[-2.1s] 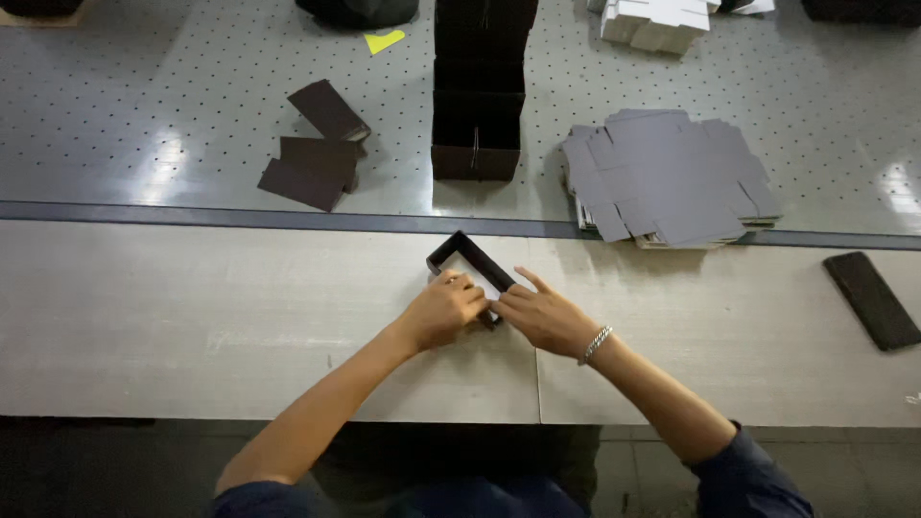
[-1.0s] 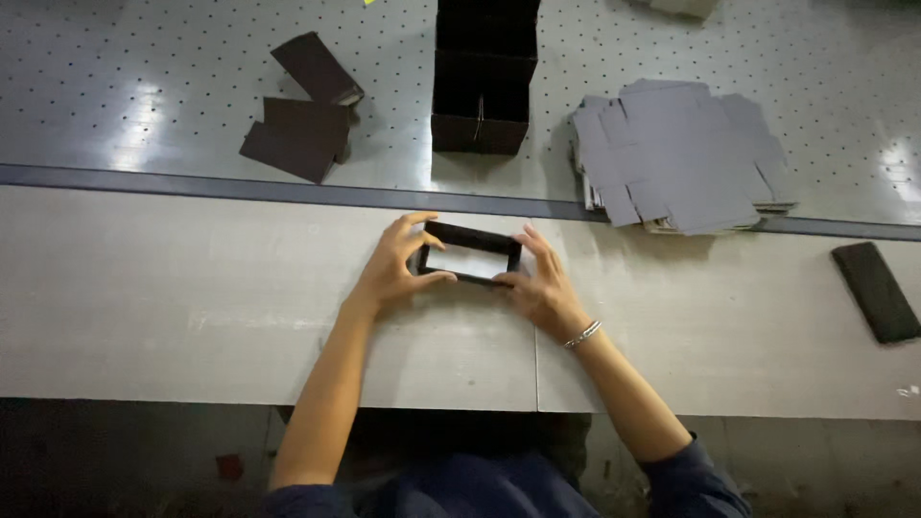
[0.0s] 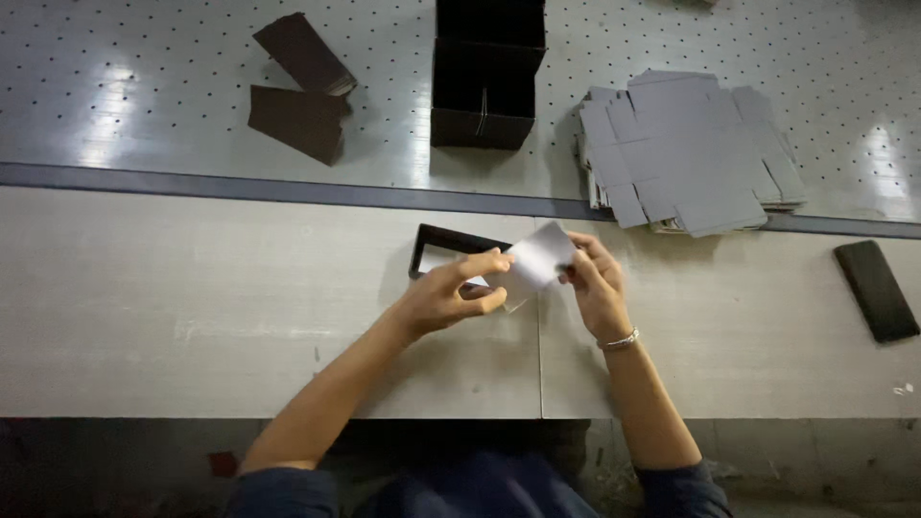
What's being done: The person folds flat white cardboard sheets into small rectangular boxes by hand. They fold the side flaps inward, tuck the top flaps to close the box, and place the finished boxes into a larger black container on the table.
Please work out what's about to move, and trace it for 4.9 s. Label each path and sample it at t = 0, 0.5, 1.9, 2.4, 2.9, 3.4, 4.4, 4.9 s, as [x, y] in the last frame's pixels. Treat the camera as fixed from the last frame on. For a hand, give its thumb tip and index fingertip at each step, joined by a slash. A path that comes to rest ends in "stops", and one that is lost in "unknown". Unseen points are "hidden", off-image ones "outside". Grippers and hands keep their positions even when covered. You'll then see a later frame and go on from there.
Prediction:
small black open box: [458, 256] [482, 244] [513, 253] [503, 253] [506, 255] [540, 162] [486, 91] [486, 91]
left hand: [499, 297]/[509, 297] [448, 286]/[448, 221] [504, 293]/[488, 276] [532, 265]/[546, 266] [538, 266]/[532, 266] [403, 225]/[403, 195] [407, 217]/[408, 224] [417, 224]/[413, 225]
right hand: [577, 255]/[566, 237] [577, 251]/[573, 257] [543, 253]/[563, 257] [562, 244]/[559, 237] [530, 283]/[529, 265] [545, 204]/[536, 202] [491, 123]/[491, 83] [609, 209]/[623, 197]

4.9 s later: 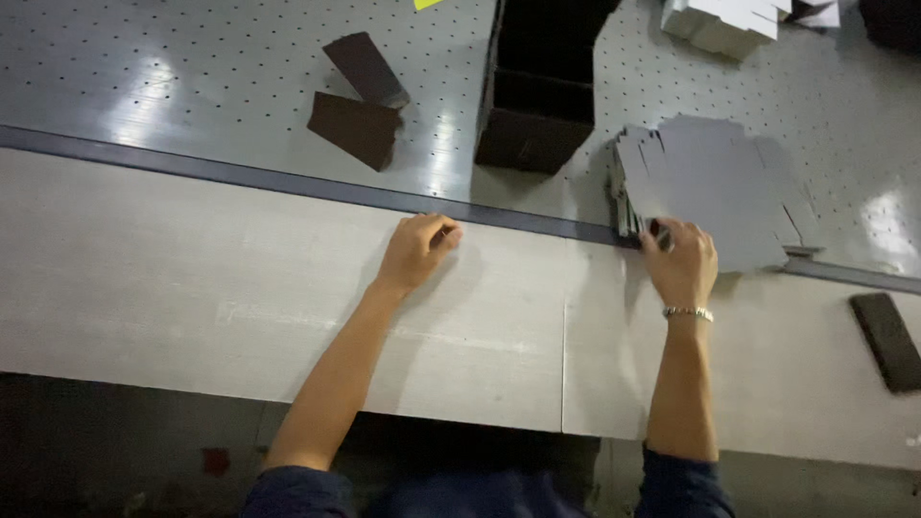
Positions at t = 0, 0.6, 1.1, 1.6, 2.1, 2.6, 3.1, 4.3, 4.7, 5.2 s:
white and dark cardboard box blank: [712, 191] [732, 191] [772, 167] [627, 251] [518, 299] [508, 296] stops
left hand: [464, 231]/[457, 232] [463, 238]/[459, 237] [467, 248]/[466, 244] [561, 311]/[615, 325] [469, 339]/[503, 319] [467, 327]/[482, 320] [525, 344]/[518, 283] [469, 365]/[490, 358] [497, 337]/[509, 313] [524, 405]/[518, 311]
right hand: [642, 236]/[656, 226] [658, 241]/[671, 231] [778, 195]/[766, 189] [803, 316]/[800, 285] [565, 378]/[559, 326] [564, 341]/[549, 329] [546, 306]/[542, 270] [563, 383]/[541, 361] [542, 343]/[554, 293] [530, 342]/[522, 304]

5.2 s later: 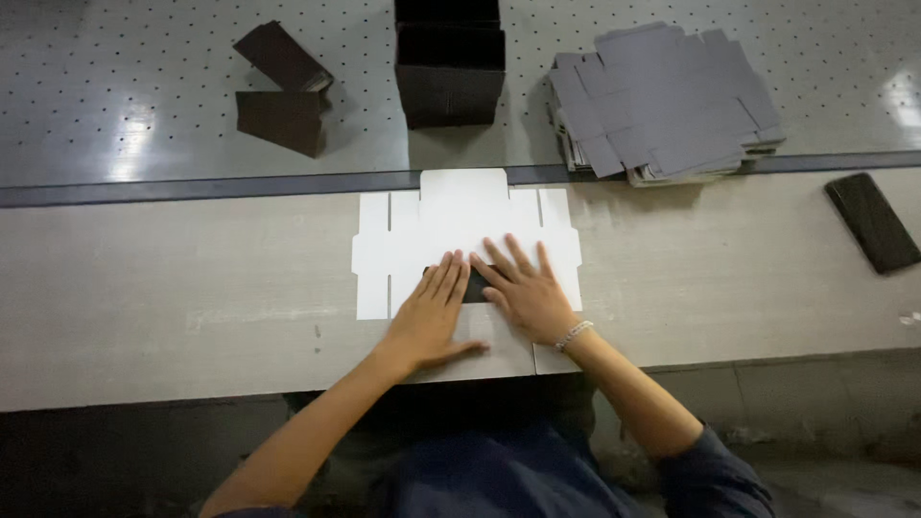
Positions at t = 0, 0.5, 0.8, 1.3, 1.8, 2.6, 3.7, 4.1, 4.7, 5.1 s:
left hand: [489, 355]/[468, 266] [505, 372]/[489, 273] [466, 307]/[457, 270] [456, 269]/[457, 254] [472, 269]/[481, 257] [472, 387]/[474, 296] [438, 266]/[420, 246] [485, 313]/[463, 242] [441, 263]/[415, 224] [450, 345]/[453, 309]
right hand: [483, 293]/[470, 258] [492, 294]/[479, 263] [486, 314]/[487, 268] [490, 257]/[492, 254] [486, 228]/[487, 208] [506, 303]/[520, 292] [500, 262]/[518, 251] [492, 255]/[493, 216] [515, 255]/[526, 216] [522, 333]/[494, 305]

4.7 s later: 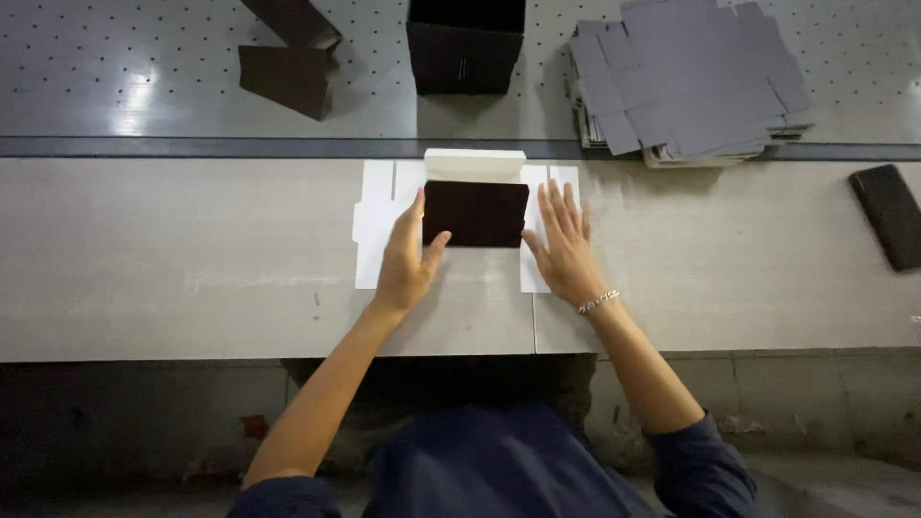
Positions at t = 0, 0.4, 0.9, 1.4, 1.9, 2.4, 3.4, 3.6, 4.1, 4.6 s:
white and dark cardboard box blank: [472, 224] [478, 230] [479, 230] [479, 221] [481, 222] [484, 224] [480, 216] [462, 248] [470, 235] [476, 244]
left hand: [446, 234]/[421, 192] [451, 318]/[456, 282] [443, 281]/[450, 275] [475, 291]/[483, 259] [476, 318]/[454, 252] [472, 284]/[470, 249] [483, 252]/[488, 220] [445, 280]/[482, 266] [422, 329]/[419, 265] [437, 357]/[450, 303]
right hand: [522, 230]/[537, 190] [525, 309]/[498, 280] [526, 281]/[509, 270] [509, 260]/[492, 230] [516, 266]/[507, 232] [503, 280]/[505, 251] [503, 226]/[511, 177] [505, 212]/[523, 148] [533, 223]/[527, 214] [531, 359]/[500, 303]

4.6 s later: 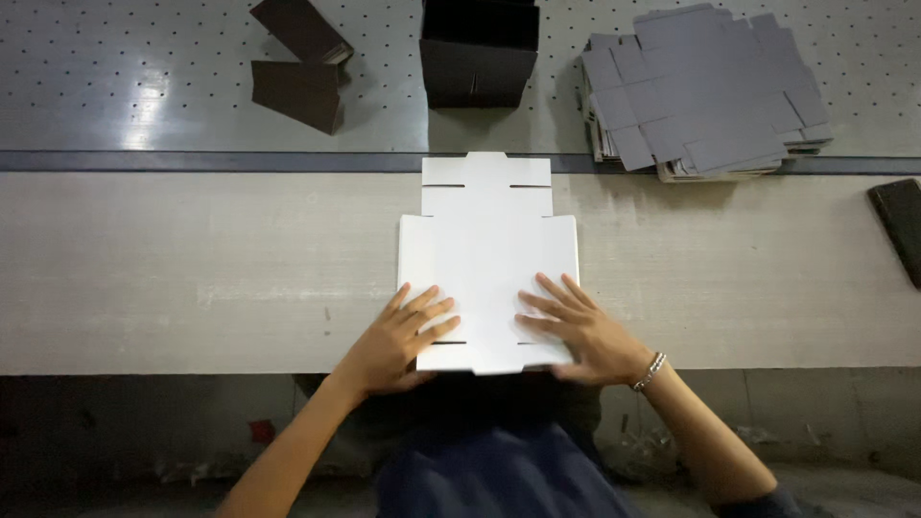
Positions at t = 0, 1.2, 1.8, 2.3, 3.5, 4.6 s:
white and dark cardboard box blank: [488, 263] [484, 252] [491, 211] [482, 221] [475, 229] [495, 251]
left hand: [448, 377]/[461, 322] [494, 316]/[471, 240] [466, 311]/[476, 310] [479, 292]/[483, 268] [480, 264]/[484, 226] [426, 317]/[424, 297]
right hand: [544, 382]/[512, 323] [499, 310]/[500, 249] [520, 315]/[514, 317] [503, 292]/[500, 253] [480, 270]/[486, 239] [472, 315]/[453, 294]

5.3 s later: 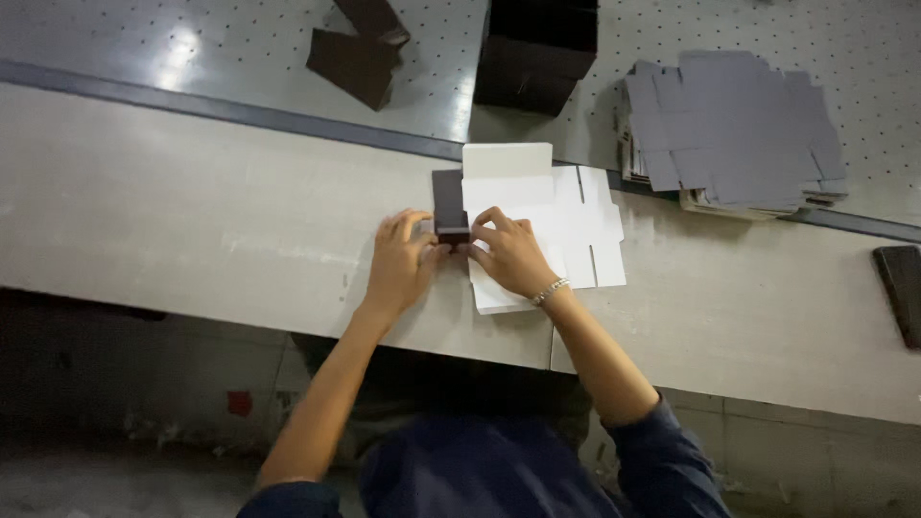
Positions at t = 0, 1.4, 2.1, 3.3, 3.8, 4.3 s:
white and dark cardboard box blank: [518, 227] [470, 258] [461, 268] [511, 253] [517, 249] [521, 239]
left hand: [444, 245]/[435, 245] [551, 346]/[547, 312] [527, 277]/[517, 219] [426, 320]/[455, 295] [488, 297]/[501, 273] [512, 285]/[495, 216]
right hand: [468, 250]/[473, 245] [540, 302]/[531, 285] [532, 256]/[552, 214] [548, 334]/[538, 308] [533, 276]/[546, 231] [519, 297]/[539, 222]

